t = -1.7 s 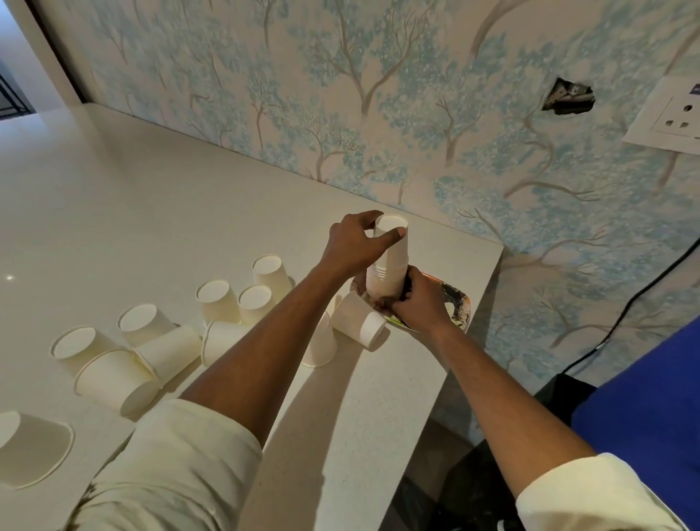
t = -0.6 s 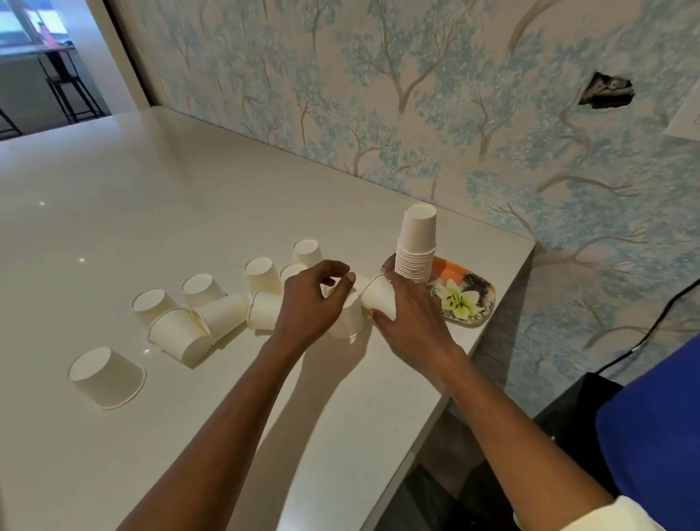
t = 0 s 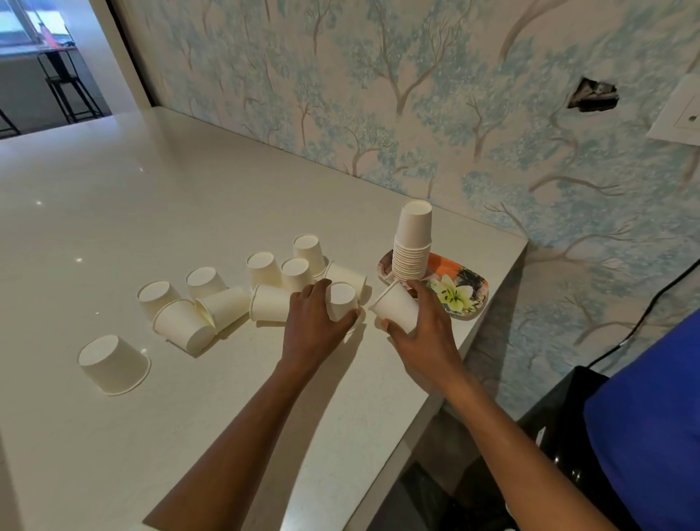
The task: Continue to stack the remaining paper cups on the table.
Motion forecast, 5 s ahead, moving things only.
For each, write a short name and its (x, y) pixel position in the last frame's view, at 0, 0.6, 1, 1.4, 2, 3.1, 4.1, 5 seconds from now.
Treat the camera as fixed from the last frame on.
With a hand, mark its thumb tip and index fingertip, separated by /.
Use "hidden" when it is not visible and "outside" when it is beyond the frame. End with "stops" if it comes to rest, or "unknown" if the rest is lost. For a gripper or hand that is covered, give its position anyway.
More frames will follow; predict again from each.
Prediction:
white paper cup: (396, 307) (389, 304) (379, 324) (370, 330) (342, 320) (310, 317) hidden hidden
white paper cup: (341, 301) (334, 313) (341, 328) (339, 333) (316, 319) (282, 316) hidden hidden
white paper cup: (346, 278) (346, 278) (346, 278) (346, 278) (346, 278) (349, 320) (333, 330) (360, 319)
white paper cup: (270, 304) (270, 304) (270, 304) (270, 304) (270, 304) (270, 304) (270, 304) (326, 294)
left hand: (360, 312)/(333, 285) (348, 336)/(336, 288) (362, 352)/(351, 289) (347, 303)/(343, 287) (336, 317)/(322, 292) (290, 308)/(271, 285) (315, 315)/(297, 302) (303, 294)/(305, 291)
right hand: (384, 323)/(409, 279) (383, 323)/(392, 283) (375, 328)/(384, 297) (370, 329)/(373, 311) (351, 321)/(349, 305) (337, 346)/(340, 298) (310, 346)/(324, 305) (344, 335)/(356, 297)

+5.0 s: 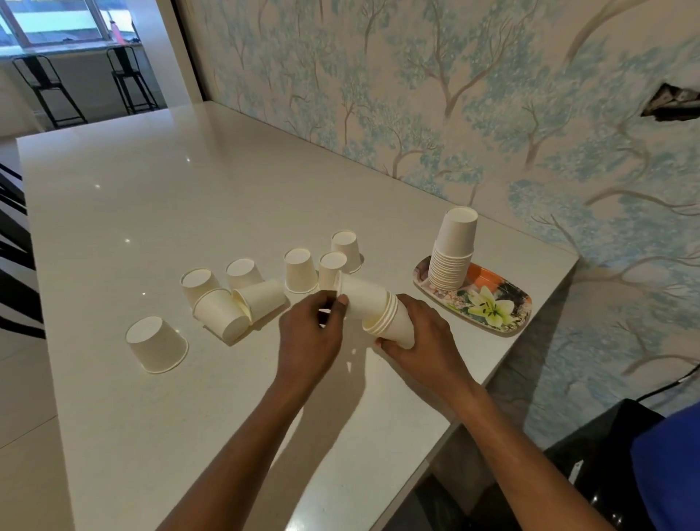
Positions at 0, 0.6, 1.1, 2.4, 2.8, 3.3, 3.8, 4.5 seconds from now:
white paper cup: (395, 325) (377, 335) (358, 333) (383, 345) (397, 356) (399, 350) stops
white paper cup: (362, 297) (358, 322) (341, 321) hidden hidden hidden hidden hidden
white paper cup: (156, 344) (156, 344) (156, 344) (333, 339) (349, 299) (380, 328) (381, 324) hidden
white paper cup: (260, 299) (260, 299) (260, 299) (260, 299) (260, 299) (260, 299) (265, 298) (341, 308)
left hand: (340, 294)/(341, 292) (362, 331)/(369, 339) (182, 321)/(159, 299) (348, 364)/(335, 291) (362, 305)/(336, 299) (385, 321)/(375, 310) (268, 319)/(240, 293) (322, 304)/(320, 277)
right hand: (376, 340)/(391, 302) (353, 348)/(363, 306) (341, 352)/(350, 308) (360, 366)/(369, 313) (372, 371)/(387, 328) (369, 361)/(386, 322) stops

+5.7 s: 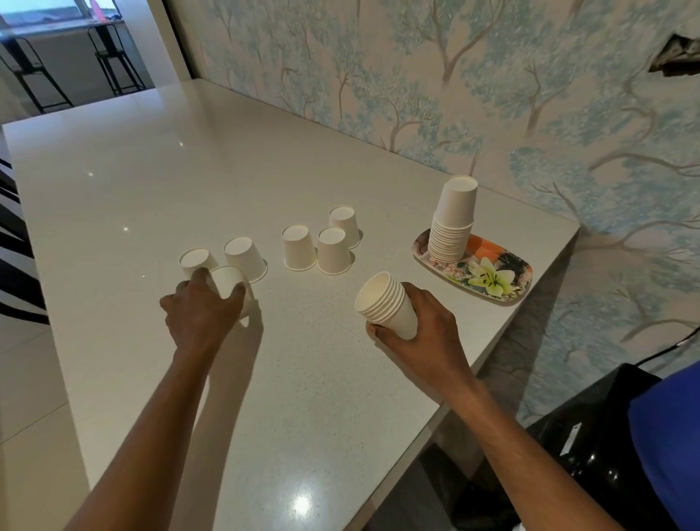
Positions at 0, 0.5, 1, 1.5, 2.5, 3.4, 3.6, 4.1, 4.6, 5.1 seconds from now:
white paper cup: (397, 315) (396, 315) (391, 311) (395, 307) (297, 303) (343, 306) (348, 307) (337, 299) (328, 299) (326, 303)
white paper cup: (233, 290) (269, 316) (349, 265) (374, 277) (294, 273) (354, 282) hidden hidden hidden hidden
white paper cup: (334, 250) (334, 250) (334, 250) (334, 250) (325, 239) (366, 246) (360, 251) (342, 267) (334, 268) (331, 270)
left hand: (243, 287)/(208, 282) (253, 290)/(250, 290) (323, 256)/(324, 248) (386, 296)/(364, 263) (327, 298)/(277, 267) (371, 316)/(335, 256) (373, 318)/(337, 253) (364, 305)/(325, 249) (350, 302)/(317, 260) (346, 304)/(316, 264)
right hand: (372, 327)/(392, 291) (371, 327)/(391, 290) (368, 322)/(387, 287) (368, 315)/(388, 279) (317, 256)/(318, 218) (365, 259)/(388, 236) (356, 271)/(373, 208) (357, 268)/(345, 247) (350, 223)/(358, 197) (339, 238)/(342, 218)

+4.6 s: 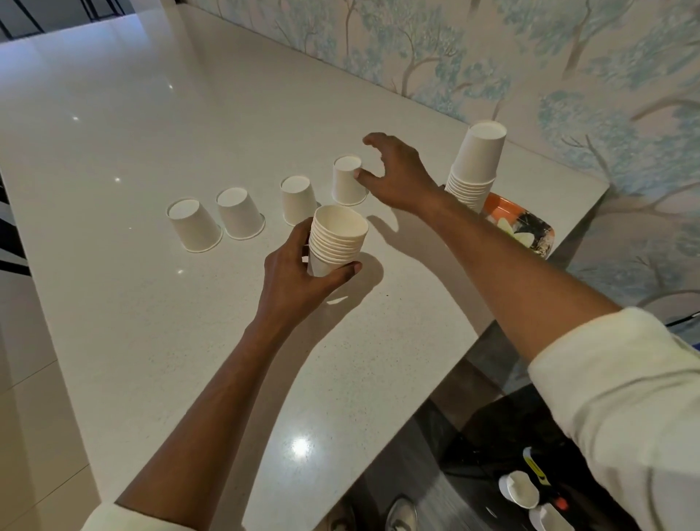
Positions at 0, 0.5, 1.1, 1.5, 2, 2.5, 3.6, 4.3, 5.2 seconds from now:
white paper cup: (331, 259) (330, 264) (329, 265) (332, 260) (348, 257) (349, 257) (410, 266) (445, 258) (436, 266)
white paper cup: (349, 180) (346, 186) (356, 191) (381, 180) (370, 194) (364, 211) (420, 220) (439, 215) (434, 220)
white paper cup: (299, 199) (299, 199) (299, 199) (299, 199) (299, 199) (299, 199) (303, 201) (362, 181) (384, 249)
left hand: (356, 263)/(320, 215) (352, 265)/(319, 220) (352, 264)/(318, 220) (358, 265)/(320, 209) (370, 268)/(330, 192) (373, 264)/(332, 195) (317, 200)/(306, 165) (355, 189)/(334, 176) (377, 246)/(365, 205)
right hand: (357, 175)/(368, 145) (344, 192)/(348, 169) (350, 197)/(360, 167) (381, 188)/(399, 192) (363, 221)/(406, 161) (364, 236)/(378, 193) (391, 258)/(422, 220) (417, 260)/(451, 215) (409, 265)/(443, 216)

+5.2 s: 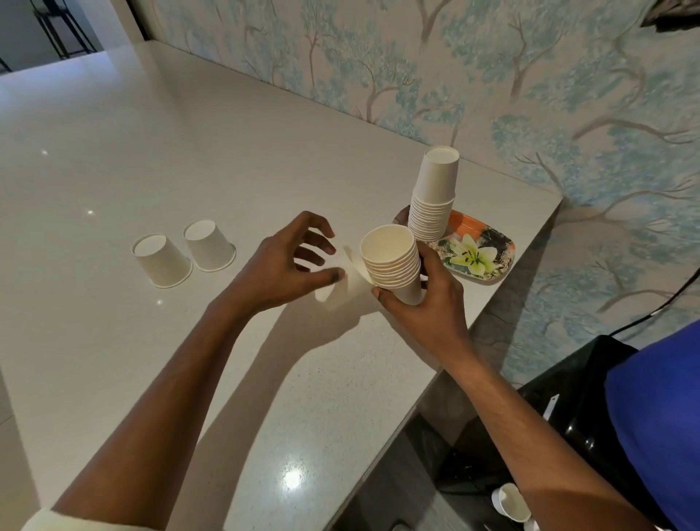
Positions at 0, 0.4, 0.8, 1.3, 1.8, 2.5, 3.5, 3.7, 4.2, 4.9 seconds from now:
white paper cup: (350, 274) (345, 290) (340, 278) (342, 218) (354, 238) (370, 241) (367, 243) (371, 238) (368, 238) hidden
white paper cup: (209, 245) (209, 245) (209, 245) (209, 245) (209, 245) (209, 245) (294, 243) (309, 253) (318, 284) (309, 233)
left hand: (342, 271)/(329, 232) (354, 317)/(352, 250) (360, 295)/(339, 255) (353, 212)/(329, 180) (378, 233)/(346, 210) (244, 239)/(208, 209) (301, 236)/(278, 239) (307, 244)/(297, 254) (350, 290)/(327, 246) (326, 218)/(307, 201)

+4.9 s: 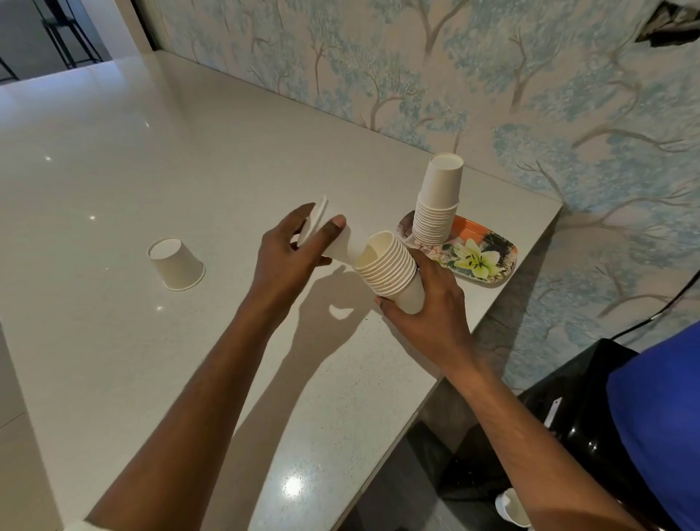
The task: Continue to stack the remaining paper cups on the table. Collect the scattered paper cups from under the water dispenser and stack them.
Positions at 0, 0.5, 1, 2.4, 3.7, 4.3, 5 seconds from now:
white paper cup: (405, 293) (401, 295) (409, 294) (404, 287) (419, 309) (425, 332) (490, 396)
white paper cup: (330, 231) (373, 258) (377, 250) (386, 233) hidden hidden hidden
white paper cup: (176, 264) (176, 264) hidden (344, 301) (391, 260) (417, 283) (529, 374)
left hand: (338, 220)/(317, 204) (362, 244)/(377, 245) (230, 249)/(200, 221) (351, 310)/(327, 256) (395, 252)/(383, 237) (435, 329)/(397, 261) (525, 413)/(486, 344)
right hand: (378, 298)/(405, 250) (373, 299)/(395, 254) (381, 300)/(405, 254) (377, 284)/(407, 240) (384, 310)/(416, 258) (394, 329)/(442, 275) (463, 398)/(520, 352)

